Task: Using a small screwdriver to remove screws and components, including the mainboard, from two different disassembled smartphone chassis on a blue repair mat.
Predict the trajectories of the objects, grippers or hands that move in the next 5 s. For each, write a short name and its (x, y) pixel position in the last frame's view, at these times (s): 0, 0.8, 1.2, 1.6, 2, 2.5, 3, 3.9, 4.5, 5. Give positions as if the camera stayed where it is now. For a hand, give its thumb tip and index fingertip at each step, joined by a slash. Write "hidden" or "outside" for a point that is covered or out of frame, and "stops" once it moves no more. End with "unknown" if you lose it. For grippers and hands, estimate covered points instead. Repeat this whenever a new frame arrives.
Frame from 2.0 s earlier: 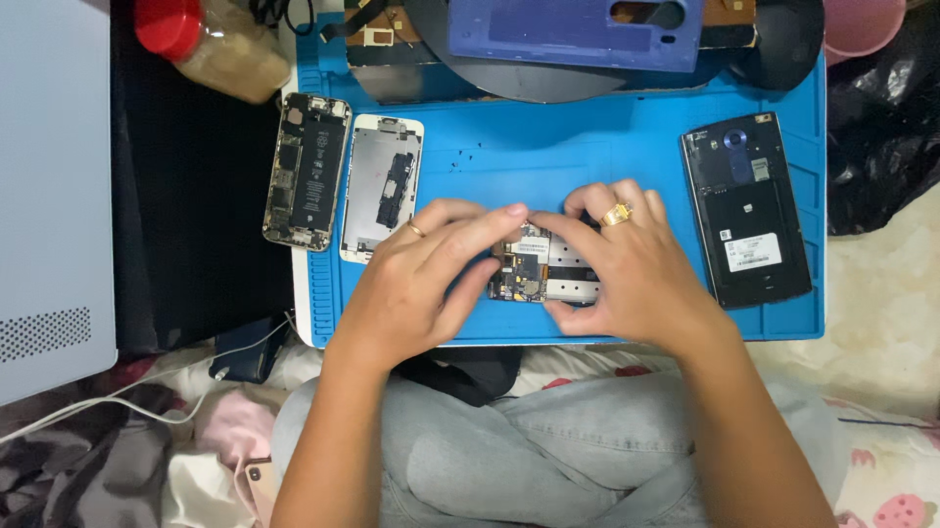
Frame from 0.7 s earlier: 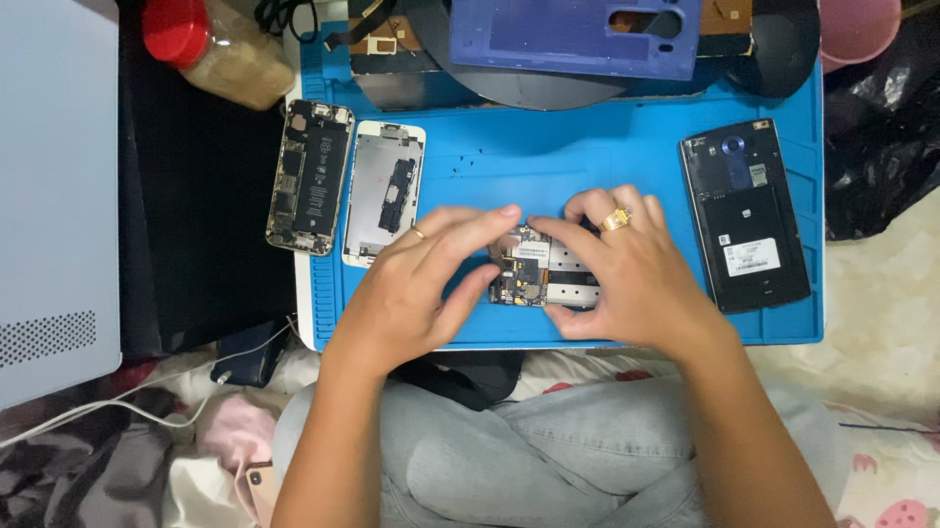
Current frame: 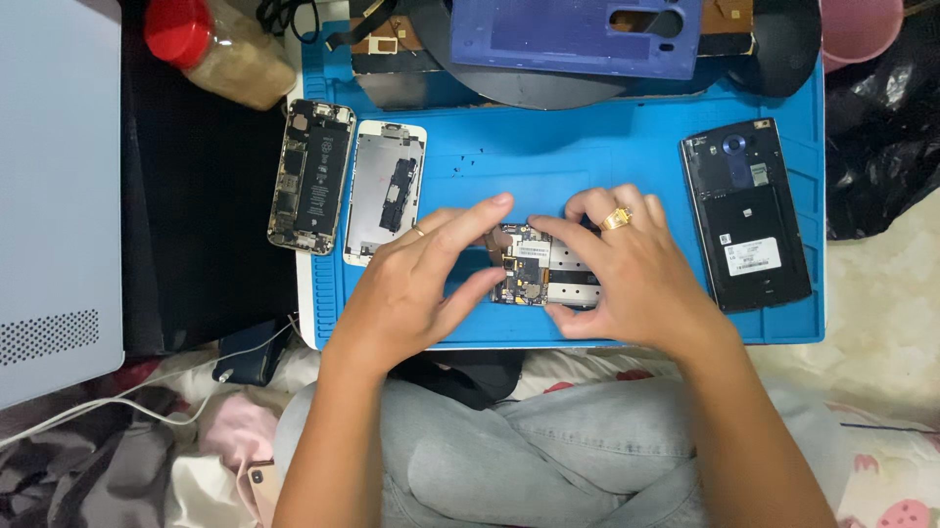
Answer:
gold precision screwdriver: (495, 241) (470, 225) (479, 230) (430, 191) (417, 166) (407, 208) (479, 239) hidden hidden hidden
left hand: (501, 270)/(502, 203) (489, 251)/(481, 221) (499, 259)/(484, 232) (463, 205)/(450, 195) (439, 164)/(428, 162) (439, 217)/(421, 192) (499, 267)/(487, 201) (505, 284)/(527, 255) (509, 273)/(519, 242) (495, 268)/(515, 230)
right hand: (550, 303)/(534, 222) (550, 305)/(536, 223) (550, 304)/(534, 222) (549, 305)/(533, 220) (548, 305)/(535, 223) (549, 299)/(536, 216) (548, 287)/(542, 204) stops

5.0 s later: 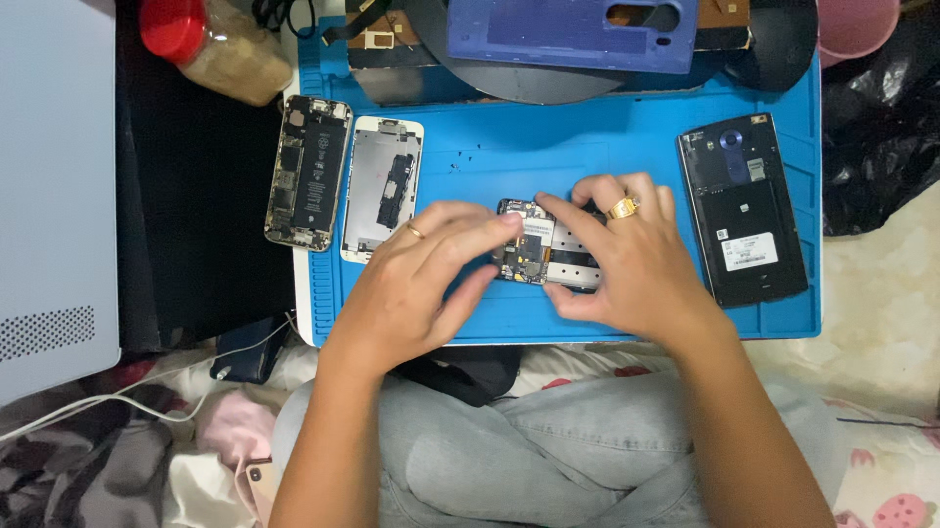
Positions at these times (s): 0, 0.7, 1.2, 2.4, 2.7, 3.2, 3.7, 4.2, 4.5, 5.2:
gold precision screwdriver: hidden hidden hidden (396, 170) (434, 201) (480, 220) (485, 221) (406, 194) (347, 186) (351, 226)
small black plastic cover strip: (513, 248) (513, 248) (513, 248) (513, 248) (513, 248) (513, 248) (511, 227) (437, 179) (382, 170) (378, 171)
left hand: (492, 264)/(512, 225) (483, 261)/(516, 237) (503, 264)/(512, 221) (419, 163)/(408, 163) (436, 220)/(452, 214) (509, 250)/(475, 255) (500, 244)/(476, 253) (418, 205)/(416, 212) (369, 196)/(354, 218) (344, 217)/(383, 209)
right hand: (546, 281)/(539, 198) (545, 283)/(538, 198) (545, 281)/(538, 198) (534, 290)/(547, 205) (536, 284)/(555, 205) (533, 271)/(561, 192) (530, 273)/(560, 192) (529, 282)/(557, 194) (536, 291)/(550, 205) (542, 298)/(541, 218)

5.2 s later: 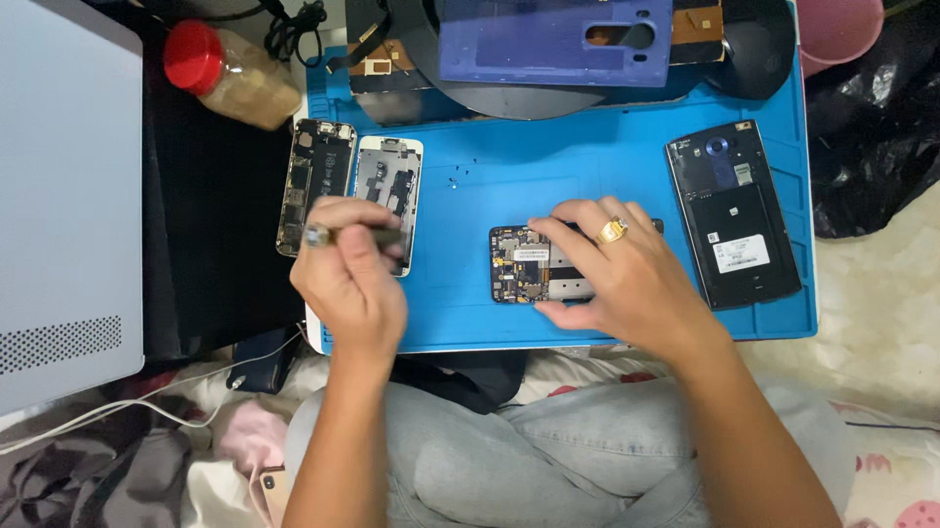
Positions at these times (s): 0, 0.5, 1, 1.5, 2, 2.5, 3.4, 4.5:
gold precision screwdriver: (352, 236) (427, 229) (453, 241) (456, 269) (420, 241) (420, 237) (411, 238) (422, 240)
left hand: (345, 228)/(383, 221) (469, 232)/(438, 224) (493, 242)/(463, 232) (511, 250)/(486, 251) (465, 232)/(428, 231) (463, 231)/(425, 228) (455, 231)/(413, 225) (460, 234)/(420, 234)

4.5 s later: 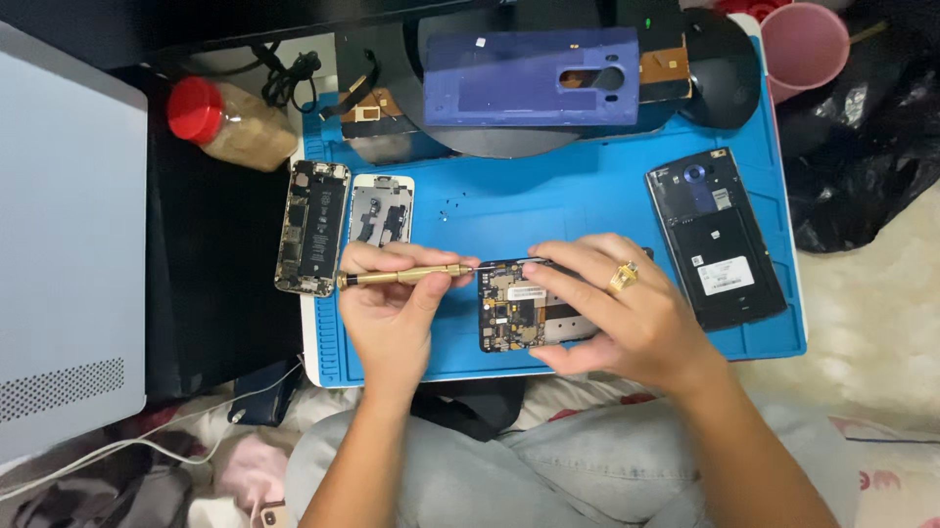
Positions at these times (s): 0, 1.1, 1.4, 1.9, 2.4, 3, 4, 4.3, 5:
gold precision screwdriver: (410, 274) (394, 269) (426, 274) (421, 282) (458, 268) (457, 263) (441, 272) (439, 272) (435, 266)
phone chassis with exposed mainboard and silver plate: (562, 301) (558, 282) (565, 265) stops
left hand: (446, 268)/(409, 269) (427, 254)/(393, 263) (472, 268)/(437, 263) (459, 279)/(425, 270) (491, 279)/(443, 225) (488, 277)/(437, 220) (474, 276)/(412, 236) stops
right hand: (523, 343)/(523, 273) (525, 308)/(531, 247) (531, 287)/(543, 227) (530, 288)/(549, 222) (529, 298)/(530, 238) (522, 290)/(527, 247) (518, 284)/(546, 236) stops

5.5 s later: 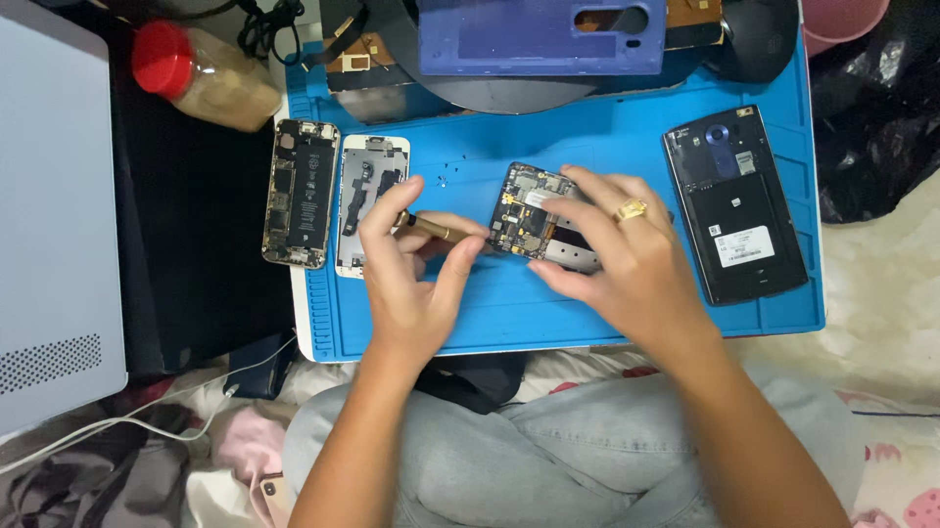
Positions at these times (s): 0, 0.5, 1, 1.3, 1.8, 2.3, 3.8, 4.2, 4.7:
gold precision screwdriver: (441, 232) (457, 232) (460, 233) (465, 233) hidden hidden hidden (475, 225) (479, 224)
left hand: (475, 240)/(420, 188) (479, 240)/(445, 193) (483, 242)/(450, 193) (486, 244)/(457, 195) (510, 240)/(509, 190) (504, 235)/(509, 190) (499, 236)/(506, 187) (498, 230)/(487, 179) (499, 240)/(503, 189)
right hand: (533, 257)/(549, 203) (529, 264)/(519, 240) (531, 267)/(524, 264) stops

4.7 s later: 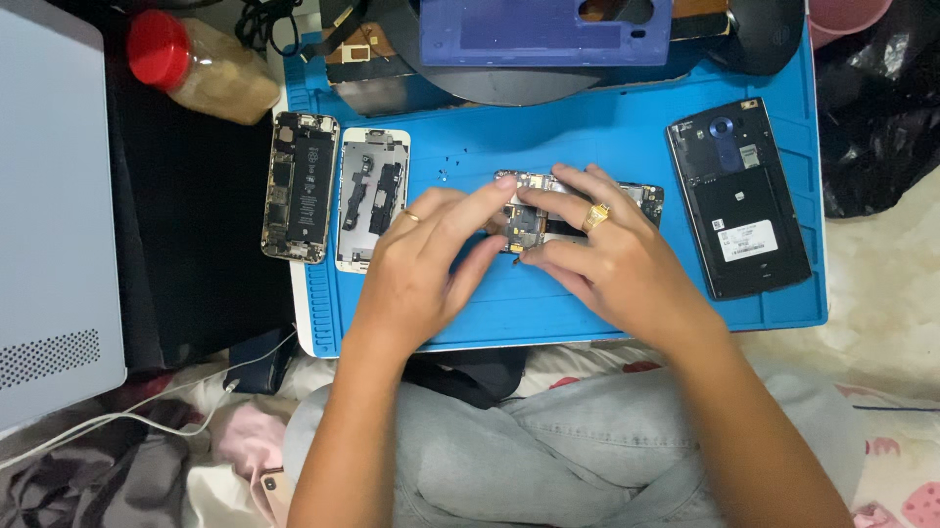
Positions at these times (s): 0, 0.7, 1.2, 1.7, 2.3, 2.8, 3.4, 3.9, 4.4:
gold precision screwdriver: (481, 219) (486, 218) (458, 209) (398, 186) (374, 196) (476, 220) (483, 224) hidden hidden
left hand: (501, 235)/(506, 183) (493, 238)/(495, 175) (480, 230)/(439, 168) (418, 182)/(414, 181) (404, 193)/(390, 187) (494, 245)/(464, 181) (496, 245)/(476, 188) (503, 250)/(514, 207) (513, 245)/(524, 210)

